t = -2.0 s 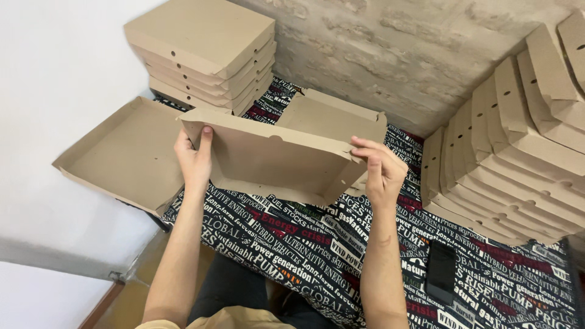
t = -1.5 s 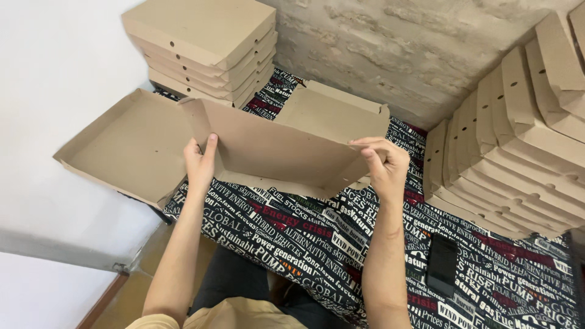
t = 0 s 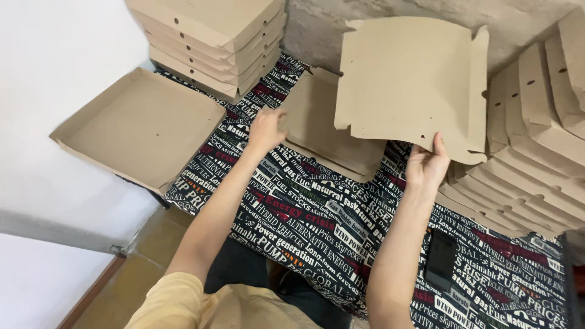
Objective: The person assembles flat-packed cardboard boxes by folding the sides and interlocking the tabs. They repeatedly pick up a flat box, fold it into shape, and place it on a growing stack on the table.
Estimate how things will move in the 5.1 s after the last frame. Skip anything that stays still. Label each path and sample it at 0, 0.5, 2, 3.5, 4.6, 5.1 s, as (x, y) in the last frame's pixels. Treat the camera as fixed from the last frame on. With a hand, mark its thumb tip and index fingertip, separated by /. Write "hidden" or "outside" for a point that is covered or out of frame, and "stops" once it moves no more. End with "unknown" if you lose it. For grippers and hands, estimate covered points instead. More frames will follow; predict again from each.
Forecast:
cardboard pizza box lid: (411, 82) (432, 70) (343, 117) (358, 120) stops
cardboard pizza box tray: (139, 130) (139, 130) (139, 130) (130, 132) (228, 154) (249, 165)
left hand: (284, 127)/(287, 116) (311, 99)/(308, 99) (291, 122)/(277, 115) (195, 157)/(196, 156) (317, 135)/(323, 126) (315, 143)/(318, 130)
right hand: (437, 136)/(435, 136) (461, 139)/(459, 135) (377, 152)/(392, 143) (291, 159)/(289, 143) (326, 137)/(332, 119) (328, 154)/(338, 118)

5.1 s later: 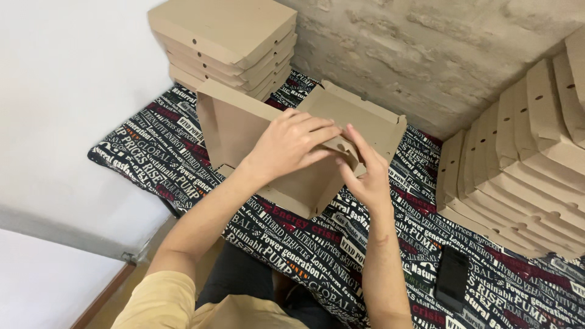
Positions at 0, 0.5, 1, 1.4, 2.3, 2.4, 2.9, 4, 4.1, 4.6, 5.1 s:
cardboard pizza box tray: (270, 160) (304, 126) (279, 150) (280, 148) (266, 115) (258, 100) (213, 129) (306, 146) (304, 145) (313, 146) (331, 131)
left hand: (327, 148)/(330, 137) (242, 73)/(247, 74) (213, 116)/(216, 114) (209, 115)/(215, 115) (183, 113)/(178, 118) (183, 121)/(180, 131) (214, 153)/(220, 151) (347, 156)/(354, 144) (356, 150)/(361, 138) (378, 143)/(374, 141) (361, 94)/(380, 70)
right hand: (339, 159)/(348, 125) (391, 149)/(400, 124) (351, 145)/(357, 133) (370, 143)/(362, 131) (363, 148)/(375, 123) (370, 150)/(384, 123) (322, 193)/(327, 163) (379, 153)/(378, 143) (379, 151)/(380, 140) (405, 147)/(399, 138) (381, 150)/(382, 146)

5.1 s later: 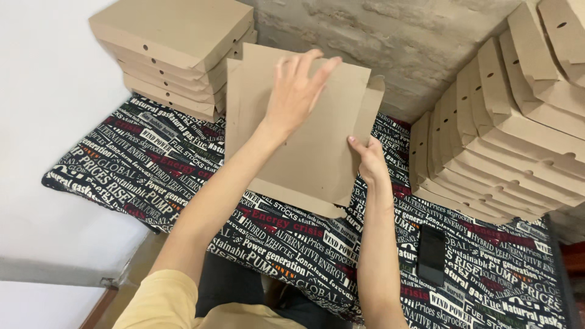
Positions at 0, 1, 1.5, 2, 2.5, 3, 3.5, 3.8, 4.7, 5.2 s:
cardboard pizza box tray: (297, 128) (308, 126) (313, 129) stops
cardboard pizza box lid: (174, 26) (174, 26) (174, 26) (168, 16) (165, 16) (130, 76) (100, 175) (86, 145) (282, 134) (243, 165)
left hand: (323, 87)/(337, 61) (264, 148)/(261, 140) (244, 125)/(240, 123) (174, 40)/(157, 52) (173, 45)/(162, 53) (137, 123)/(125, 126) (103, 200)/(86, 206) (113, 142)/(101, 138) (168, 187)/(173, 182) (297, 142)/(304, 126)
right hand: (351, 140)/(352, 136) (355, 152)/(362, 145) (296, 174)/(310, 153) (257, 186)/(257, 168) (253, 182)/(255, 170) (259, 180)/(260, 167) (260, 177)/(262, 163) (260, 179)/(261, 160) (347, 131)/(355, 123) (321, 149)/(327, 129)

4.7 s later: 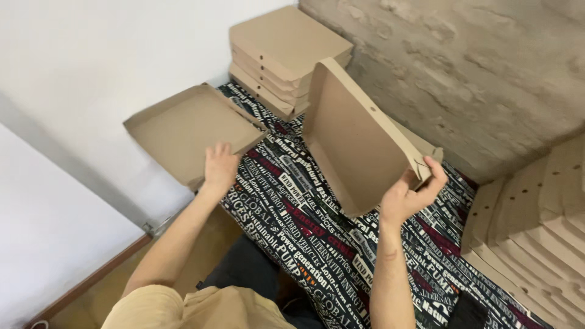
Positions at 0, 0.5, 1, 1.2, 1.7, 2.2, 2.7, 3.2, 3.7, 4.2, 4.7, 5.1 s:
cardboard pizza box lid: (361, 142) (320, 152) (317, 148) (318, 148) (326, 151) (350, 128) (350, 159) (340, 157) (344, 156) (345, 149) (402, 132) (387, 170)
left hand: (232, 165)/(236, 162) (363, 158)/(375, 146) (373, 169)/(383, 159) (378, 171)/(384, 162) (355, 133)/(370, 130) (274, 116)/(270, 109) (313, 190)/(311, 191) (393, 171)/(413, 159) (421, 164)/(417, 162) (429, 153)/(429, 146) (314, 134)/(296, 112) (324, 155)/(310, 135)
right hand: (415, 164)/(426, 159) (385, 172)/(396, 156) (392, 166)/(395, 160) (405, 172)/(396, 163) (414, 202)/(439, 158) (418, 216)/(428, 178) (429, 178)/(438, 159) (424, 172)/(430, 164) (426, 183)/(437, 166) (405, 186)/(412, 181) (452, 183)/(456, 186) (448, 187)/(450, 187)

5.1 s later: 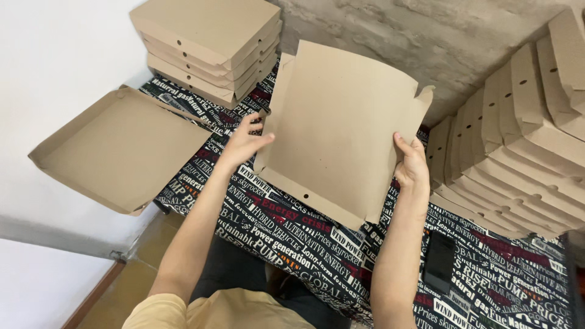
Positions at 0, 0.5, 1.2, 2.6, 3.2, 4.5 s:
cardboard pizza box lid: (340, 133) (318, 141) (329, 115) (352, 118) (334, 104) (334, 104)
cardboard pizza box tray: (121, 149) (121, 149) (121, 149) (121, 149) (121, 149) (243, 125)
left hand: (273, 133)/(254, 115) (271, 145)/(261, 135) (316, 145)/(307, 145) (296, 148)/(298, 157) (276, 156)/(277, 158) (277, 113)/(280, 118)
right hand: (398, 136)/(400, 135) (388, 142)/(387, 137) (376, 141)/(377, 136) (373, 166)/(380, 157) (343, 179)/(348, 154) (308, 147)/(311, 131)

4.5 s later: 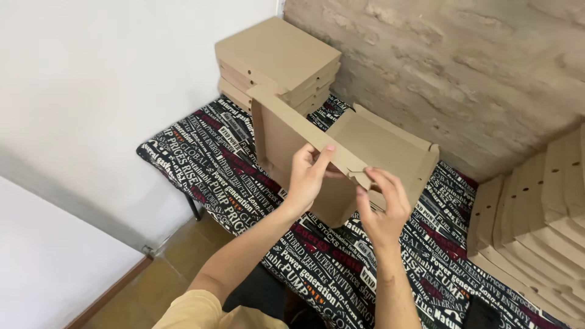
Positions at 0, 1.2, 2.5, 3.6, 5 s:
cardboard pizza box tray: (302, 155) (309, 160) (319, 171) (328, 177) (323, 165)
left hand: (331, 149)/(333, 153) (348, 162)/(362, 158) (395, 188)/(396, 181) (287, 129)/(255, 98) (401, 154)/(406, 136)
right hand: (358, 185)/(364, 171) (403, 185)/(392, 166) (415, 194)/(409, 168) (414, 185)/(419, 176) (387, 196)/(387, 191)

